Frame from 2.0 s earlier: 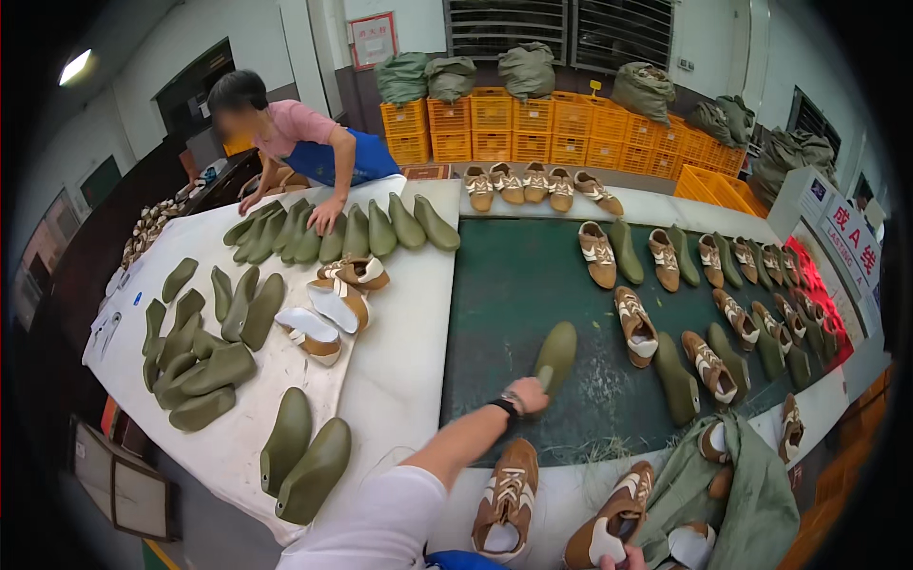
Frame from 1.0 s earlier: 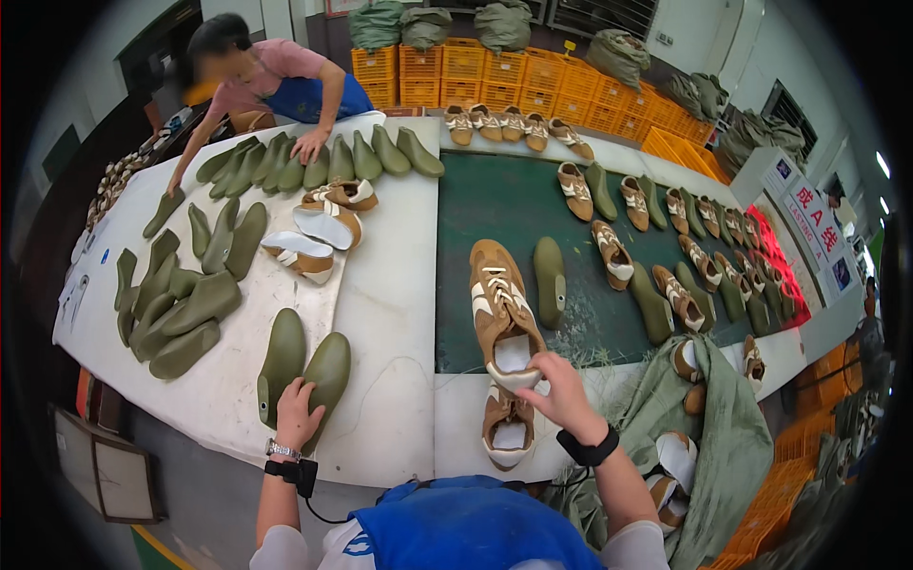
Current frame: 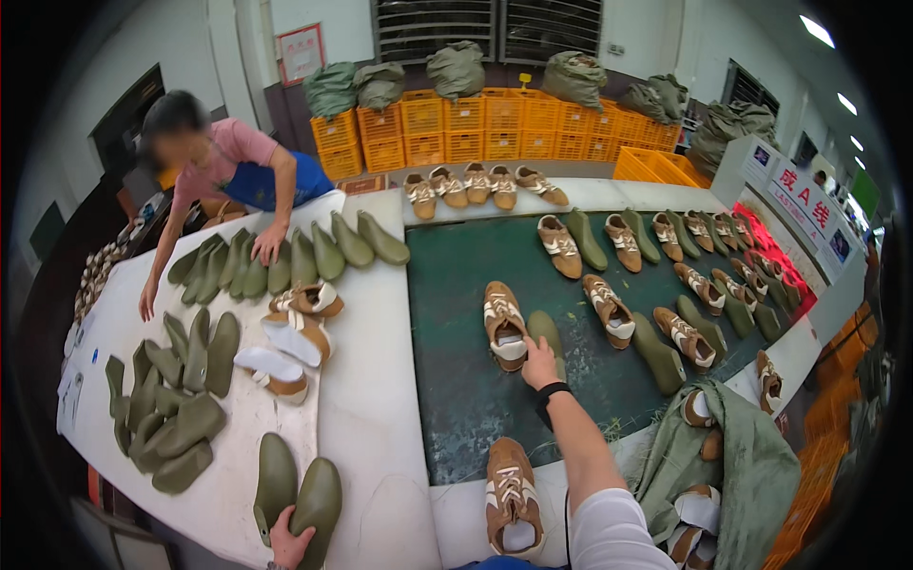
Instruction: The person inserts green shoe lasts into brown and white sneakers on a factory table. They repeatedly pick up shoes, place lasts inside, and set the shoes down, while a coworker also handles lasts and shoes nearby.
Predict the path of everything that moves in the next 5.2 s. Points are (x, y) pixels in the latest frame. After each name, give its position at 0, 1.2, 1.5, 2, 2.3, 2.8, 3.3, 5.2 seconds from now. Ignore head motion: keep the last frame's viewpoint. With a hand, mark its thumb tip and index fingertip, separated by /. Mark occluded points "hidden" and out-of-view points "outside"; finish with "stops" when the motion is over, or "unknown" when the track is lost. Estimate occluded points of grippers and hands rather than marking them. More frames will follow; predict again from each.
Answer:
green shoe last: (315, 510) (342, 513) (397, 500) hidden hidden hidden hidden hidden
green shoe last: (274, 484) (311, 492) (352, 500) hidden hidden hidden hidden hidden
green shoe last: (190, 426) (190, 426) (190, 426) (190, 426) (204, 429) (248, 453) (270, 288) (301, 264)
green shoe last: (157, 445) (157, 445) (157, 445) (157, 445) (163, 442) (175, 441) (182, 442) (318, 504)
left hand: (313, 532)/(292, 509) (326, 507)/(307, 486) (366, 528)/(353, 497) (176, 460)/(160, 442) (181, 464)/(173, 456) (183, 473)/(173, 463) (182, 477)/(171, 467) (124, 419)/(117, 414)
right hand: (528, 363)/(527, 337) (342, 528)/(342, 489) (394, 509)/(399, 475) (245, 446)/(239, 424) (228, 416)/(221, 386) (265, 463)/(276, 470) (275, 293)/(283, 292) (293, 330)/(306, 314)

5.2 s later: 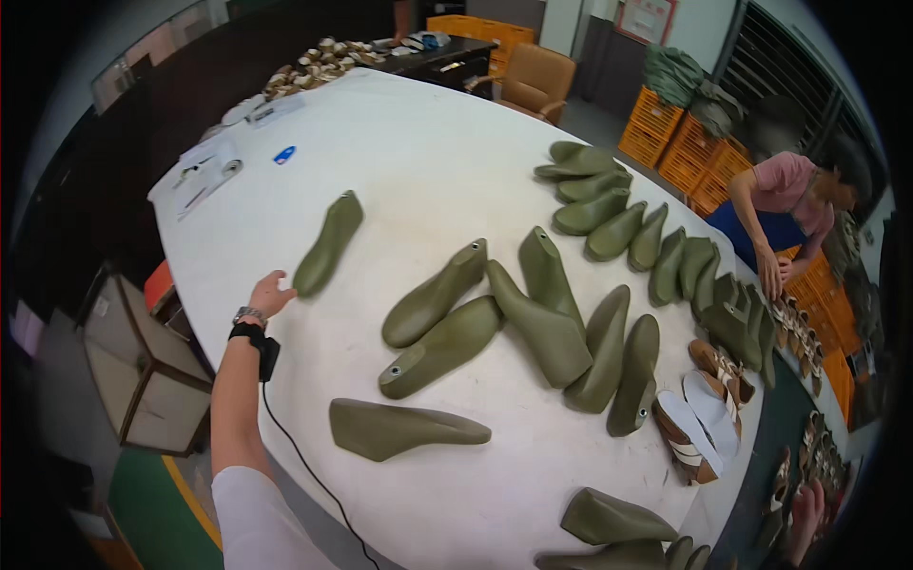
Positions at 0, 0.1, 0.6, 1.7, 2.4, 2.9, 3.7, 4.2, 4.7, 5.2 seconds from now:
green shoe last: (493, 516) (493, 516) (493, 516) (493, 516) (493, 516) (493, 516) (493, 516) (493, 516) outside outside
green shoe last: (404, 427) (404, 427) (404, 427) (404, 427) (404, 427) (404, 427) (404, 427) (404, 427) (404, 427) (391, 484)
green shoe last: (328, 245) (328, 245) (337, 226) (441, 306) (570, 501) (571, 509) stops
green shoe last: (432, 295) (432, 295) (432, 295) (432, 295) (616, 505) (622, 509) stops
green shoe last: (442, 348) (442, 348) (442, 348) (442, 348) outside outside stops
green shoe last: (542, 328) (542, 328) (542, 328) (542, 328) (649, 482) (663, 482) stops
green shoe last: (548, 278) (548, 278) (548, 278) (548, 278) (548, 278) (548, 278) (540, 322) (546, 394) (543, 445) (543, 445)
green shoe last: (601, 351) (601, 351) (601, 351) (601, 343) (666, 476) (683, 490) stops
green shoe last: (635, 375) (635, 375) (635, 375) (635, 375) (688, 487) (698, 495) stops
left hand: (297, 292)/(284, 272) (301, 292)/(283, 265) (327, 268)/(306, 235) (427, 300)/(418, 294) (569, 511)/(547, 472) (550, 355)/(572, 325) (525, 366)/(548, 365) (528, 447)/(553, 441) (506, 487)/(528, 464) (353, 475)/(395, 461)

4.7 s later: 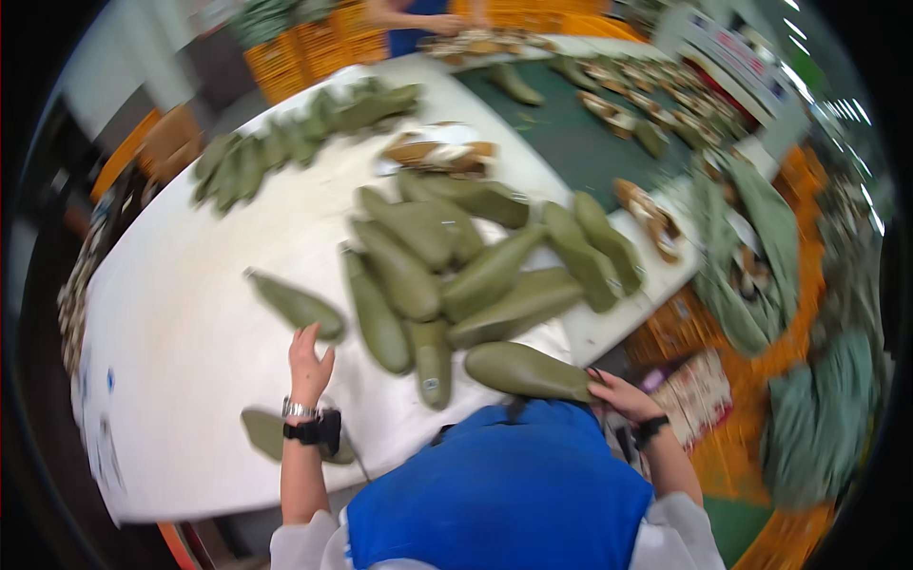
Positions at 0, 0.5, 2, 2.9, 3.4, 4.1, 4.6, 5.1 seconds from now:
brown and white sneaker: (648, 218) (648, 218) (648, 218) (648, 218) (648, 218) (665, 200) (668, 176) (644, 154)
green shoe last: (608, 242) (608, 242) (608, 242) (608, 242) (608, 242) (608, 242) (608, 242) (617, 221)
green shoe last: (529, 372) (520, 359) (513, 364) (577, 299) (539, 281) stops
green shoe last: (285, 435) (304, 433) (364, 254) (510, 213) stops
left hand: (329, 351)/(316, 325) (279, 452)/(276, 415) (265, 286)/(271, 271) (493, 363)/(447, 347) (563, 328)/(534, 286) (649, 258)/(643, 230) (654, 244)/(642, 224) (640, 240)/(630, 219)
right hand: (592, 389)/(586, 374) (577, 348)/(585, 315) (573, 362)/(565, 331) (622, 290)/(613, 295) (619, 266)/(616, 246) (685, 236)/(685, 219) (693, 226)/(695, 213) (676, 214)/(681, 202)

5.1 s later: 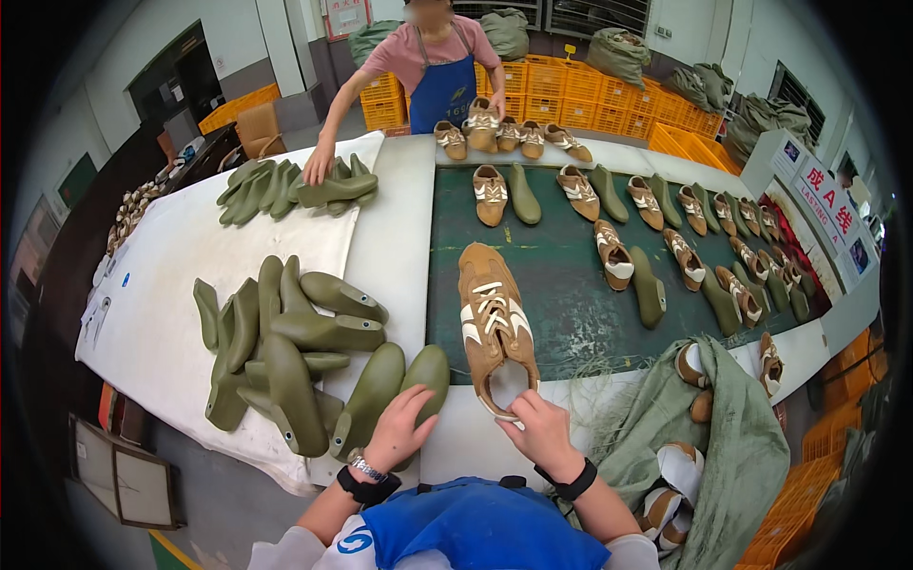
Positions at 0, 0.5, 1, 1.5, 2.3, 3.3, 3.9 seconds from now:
brown and white sneaker: (496, 331) (501, 307) (499, 290) (527, 280) stops
green shoe last: (421, 392) (419, 401) (417, 404) (469, 383) (553, 299) (575, 298) (575, 298)
green shoe last: (368, 399) (368, 399) (368, 399) (368, 399) (368, 399) (392, 388) (409, 384)
left hand: (433, 426)/(430, 398) (412, 445)/(404, 410) (410, 448)/(391, 411) (455, 419)/(449, 378) (501, 323)/(491, 297) (388, 420)/(373, 394) (410, 416)/(395, 393)
right hand: (502, 424)/(514, 415) (500, 341)/(510, 328) (498, 328)/(502, 306) (487, 395)/(497, 378) (545, 332)/(556, 301) (484, 437)/(475, 422) (395, 418)/(381, 400)

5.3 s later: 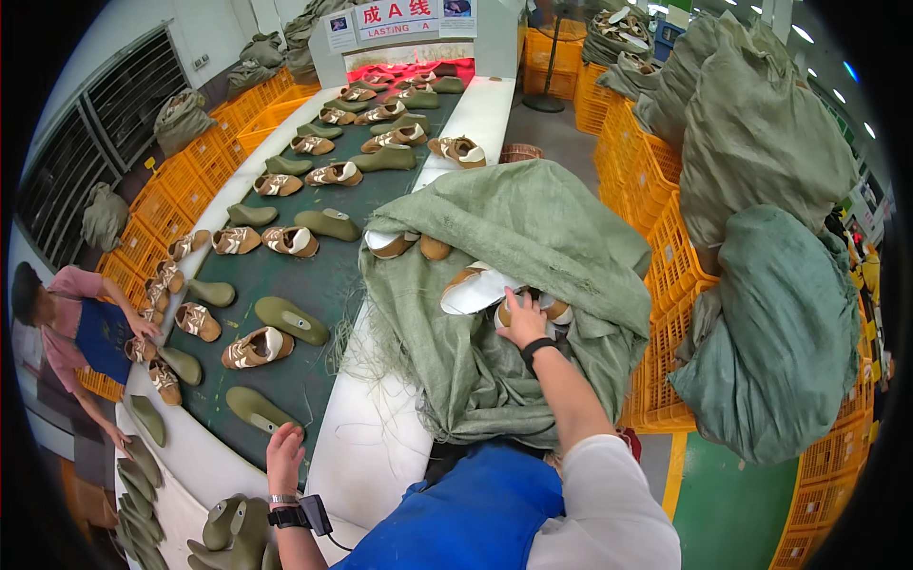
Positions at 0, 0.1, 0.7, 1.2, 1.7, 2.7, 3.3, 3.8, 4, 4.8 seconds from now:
brown and white sneaker: (516, 313) (513, 316) (429, 333) (284, 444) (210, 461) (167, 466) (167, 466) (167, 466) (167, 466) hidden
brown and white sneaker: (474, 289) (474, 289) (474, 289) (474, 289) (470, 308) (462, 352) (439, 452) (396, 420) (397, 418) (190, 419)
left hand: (291, 435)/(289, 425) (294, 431)/(293, 419) (359, 425)/(347, 396) (275, 431)/(280, 418) (231, 467)/(233, 456) (295, 486)/(292, 473) (353, 468)/(343, 440) (351, 479)/(367, 483) (350, 488)/(368, 478) (236, 491)/(238, 484)
right hand: (503, 332)/(511, 292) (499, 330)/(506, 290) (551, 305)/(558, 263) (387, 392)/(376, 377) (387, 406)/(371, 383) (470, 353)/(471, 340) (422, 454)/(414, 458) (376, 357)/(368, 356) (367, 359)/(358, 350) (513, 350)/(521, 340)

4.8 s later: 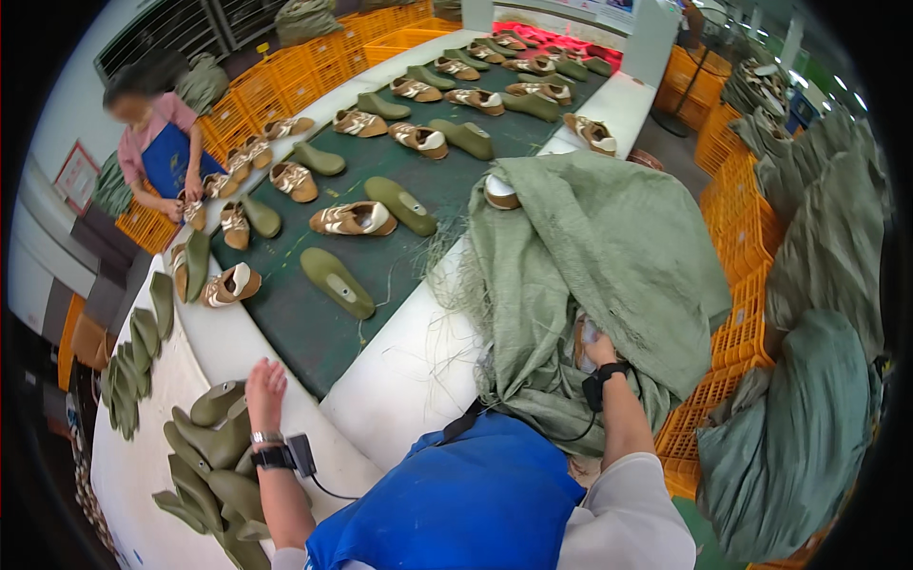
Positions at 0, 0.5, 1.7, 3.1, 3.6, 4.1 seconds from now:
brown and white sneaker: hidden hidden hidden hidden (602, 341) (562, 329)
left hand: (260, 366)/(264, 359) (350, 375)/(352, 366) (390, 410)/(389, 398) (303, 383)/(288, 368) (361, 406)/(350, 386) (404, 404)/(397, 376)
right hand: (595, 328)/(604, 322) (612, 310)/(614, 311) (564, 334)/(571, 339) (611, 319)/(615, 313) (590, 356)/(615, 320) (601, 347)/(576, 342)

